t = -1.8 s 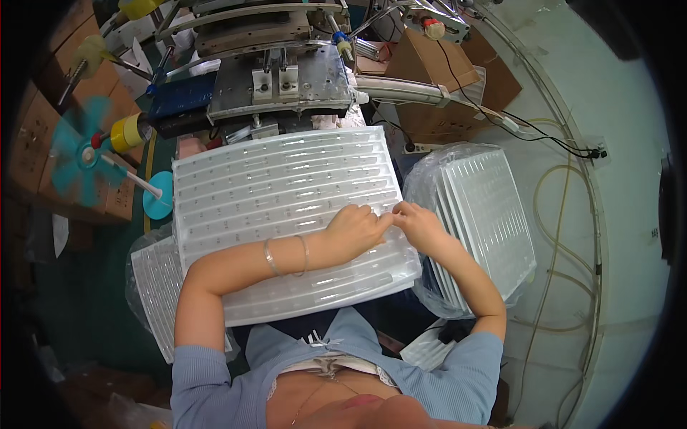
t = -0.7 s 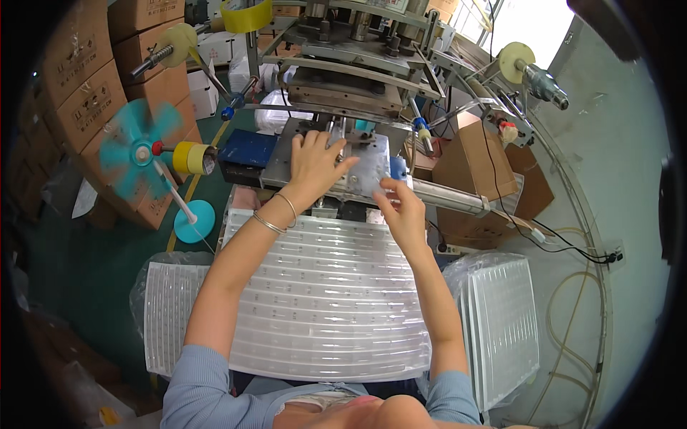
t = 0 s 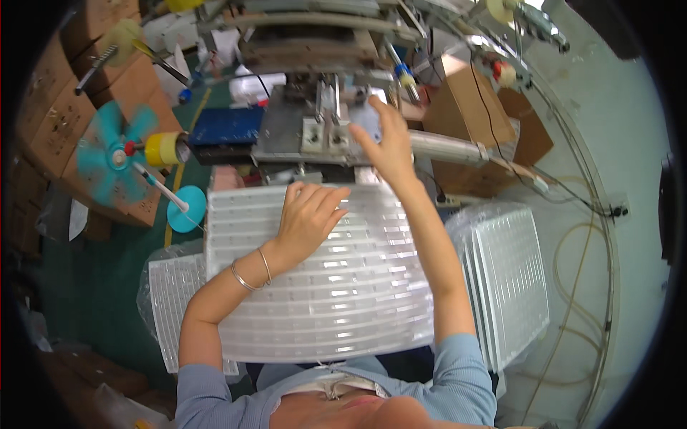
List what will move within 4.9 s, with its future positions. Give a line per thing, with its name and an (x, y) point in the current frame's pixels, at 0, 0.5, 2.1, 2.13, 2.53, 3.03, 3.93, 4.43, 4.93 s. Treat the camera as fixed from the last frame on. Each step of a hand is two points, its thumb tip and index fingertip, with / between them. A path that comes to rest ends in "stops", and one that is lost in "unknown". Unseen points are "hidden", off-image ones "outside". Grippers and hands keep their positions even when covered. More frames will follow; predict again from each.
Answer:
small clear plastic tube: (327, 101) hidden (317, 126) (295, 142) (201, 295) hidden hidden hidden hidden
small clear plastic tube: hidden hidden (330, 111) (319, 108) (261, 134) (261, 134) (261, 134) (307, 113) (218, 286)
small clear plastic tube: hidden hidden hidden hidden hidden hidden (327, 194) (342, 109) (288, 118)
left hand: (342, 212)/(345, 193) (425, 283)/(428, 279) (328, 135)/(322, 119) (306, 150)/(299, 136) (203, 301)/(203, 295) (243, 313)/(239, 307) (243, 223)/(238, 203) (326, 130)/(320, 113) (254, 287)/(251, 269)
right hand: (352, 129)/(373, 100) (463, 210)/(463, 199) (364, 124)/(361, 104) (355, 120)/(351, 101) (337, 110)/(340, 88) (276, 302)/(263, 291) (354, 194)/(348, 179) (350, 117)/(349, 102) (342, 154)/(347, 130)

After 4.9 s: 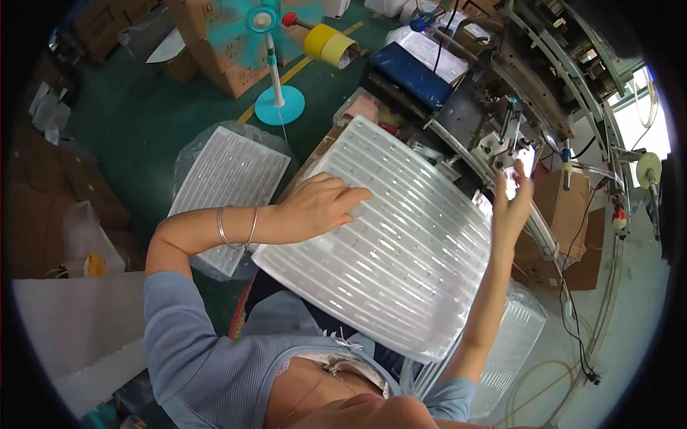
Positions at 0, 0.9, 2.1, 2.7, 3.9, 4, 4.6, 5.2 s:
small clear plastic tube: (512, 127) (512, 127) (419, 172) hidden hidden hidden hidden hidden
small clear plastic tube: hidden (435, 215) (507, 129) (507, 129) (496, 139) (497, 149) (386, 211) (366, 255)
small clear plastic tube: hidden hidden hidden hidden (526, 164) (525, 156) (512, 135) (512, 135)
left hand: (349, 222)/(363, 206) (332, 206)/(342, 193) (396, 186)/(410, 167) (328, 251)/(338, 242) (507, 158)/(514, 138) (507, 162)/(516, 144) (386, 226)/(396, 200) (362, 277)/(363, 246)
right hand: (495, 175)/(510, 162) (429, 223)/(437, 210) (507, 144)/(523, 135) (365, 265)/(356, 253) (511, 166)/(522, 158) (511, 161)/(523, 153) (493, 195)/(514, 182) (380, 277)/(369, 267)

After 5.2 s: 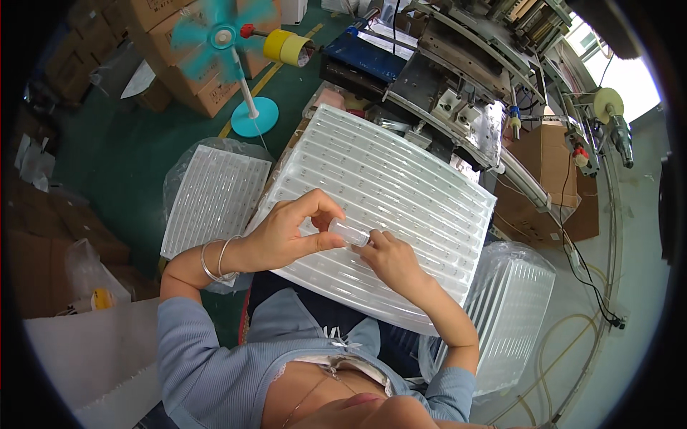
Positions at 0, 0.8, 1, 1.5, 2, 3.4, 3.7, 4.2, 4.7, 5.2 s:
small clear plastic tube: (465, 93) (465, 93) (465, 93) (470, 83) (402, 117) (340, 217) hidden hidden hidden hidden
small clear plastic tube: hidden (414, 225) (457, 211) (513, 166) (477, 78) (444, 74) (444, 74) (444, 74) (444, 74) (478, 84)
small clear plastic tube: hidden hidden hidden hidden hidden hidden hidden (381, 256) (489, 206) (488, 115)
left hand: (341, 246)/(338, 217) (323, 242)/(334, 229) (323, 235)/(336, 217) (473, 115)/(476, 93) (397, 124)/(399, 110) (329, 225)/(333, 216) (278, 212)/(283, 200) (291, 219)/(296, 203) (411, 143)/(423, 122) (473, 116)/(476, 100)
right hand: (370, 256)/(357, 247) (405, 231)/(410, 221) (442, 217)/(444, 202) (492, 179)/(496, 166) (465, 91)/(469, 86) (370, 242)/(378, 231) (373, 250)/(376, 242) (383, 265)/(382, 256) (483, 210)/(491, 203) (488, 126)/(494, 115)

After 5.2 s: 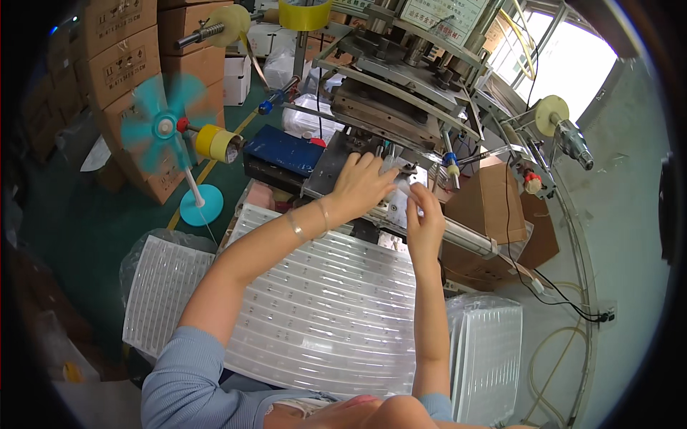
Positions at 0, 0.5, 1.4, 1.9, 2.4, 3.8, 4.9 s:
small clear plastic tube: (386, 163) (313, 258) hidden hidden hidden hidden hidden
small clear plastic tube: (405, 189) (384, 156) (379, 167) (379, 167) (385, 167) hidden hidden
small clear plastic tube: hidden hidden (336, 345) (410, 276) (412, 206) (368, 165) (377, 181)
small clear plastic tube: hidden hidden hidden hidden hidden (351, 343) (392, 181)
left hand: (392, 191)/(394, 174) (310, 269)/(323, 254) (308, 342)/(310, 338) (304, 299)/(313, 279) (388, 184)/(383, 172) (325, 344)/(324, 340) (369, 190)/(375, 176)
right hand: (409, 199)/(414, 186) (382, 168)/(391, 157) (346, 352)/(337, 344) (403, 279)/(407, 270) (404, 213)/(413, 201) (362, 352)/(351, 343) (389, 184)/(392, 171)

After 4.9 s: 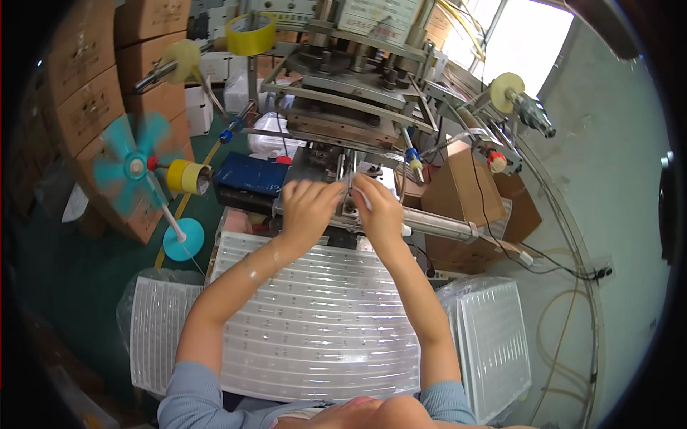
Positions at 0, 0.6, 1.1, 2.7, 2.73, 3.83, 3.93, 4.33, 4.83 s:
small clear plastic tube: (343, 190) (350, 334) hidden hidden hidden hidden hidden hidden hidden
small clear plastic tube: (357, 188) (349, 182) (349, 182) (337, 261) (339, 266) hidden hidden hidden hidden
small clear plastic tube: hidden hidden hidden (332, 189) (332, 189) (332, 189) (332, 189) (337, 172) (340, 238)
small clear plastic tube: hidden hidden hidden hidden hidden (437, 302) (431, 298) (399, 242) (349, 168)
left hand: (337, 200)/(341, 185) (337, 338)/(350, 329) (337, 356)/(345, 352) (328, 271)/(338, 253) (328, 275)/(339, 258) (351, 354)/(359, 340) (338, 331)/(347, 315) (342, 199)/(338, 180) (332, 246)/(342, 231)
right hand: (356, 190)/(356, 177) (372, 276)/(371, 261) (377, 348)/(374, 341) (361, 188)/(368, 176) (367, 197)/(375, 183) (439, 298)/(442, 294) (433, 292)/(435, 288) (395, 246)/(396, 235) (348, 177)/(351, 168)

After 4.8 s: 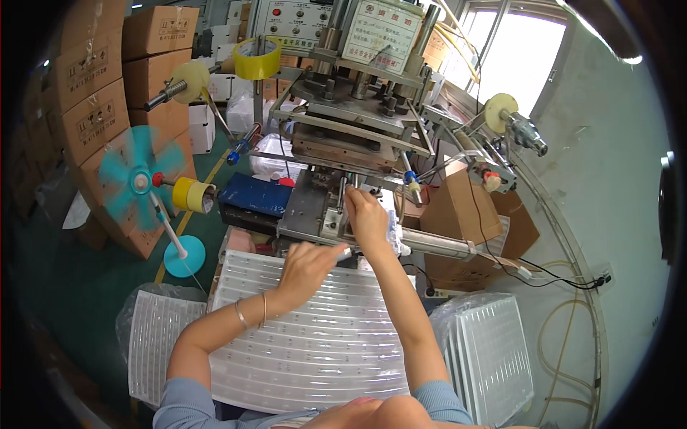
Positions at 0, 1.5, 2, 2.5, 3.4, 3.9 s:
small clear plastic tube: (349, 191) (309, 196) (340, 186) (347, 282) hidden hidden
small clear plastic tube: hidden (410, 293) (380, 221) (350, 197) stops
left hand: (333, 265)/(343, 251) (333, 275)/(340, 260) (352, 208)/(346, 195) (339, 296)/(348, 279) (398, 366)/(398, 363) (250, 337)/(251, 321)
right hand: (348, 199)/(350, 190) (407, 300)/(407, 290) (377, 229)/(381, 217) (357, 211)/(365, 193) (422, 316)/(422, 305) (346, 340)/(342, 330)

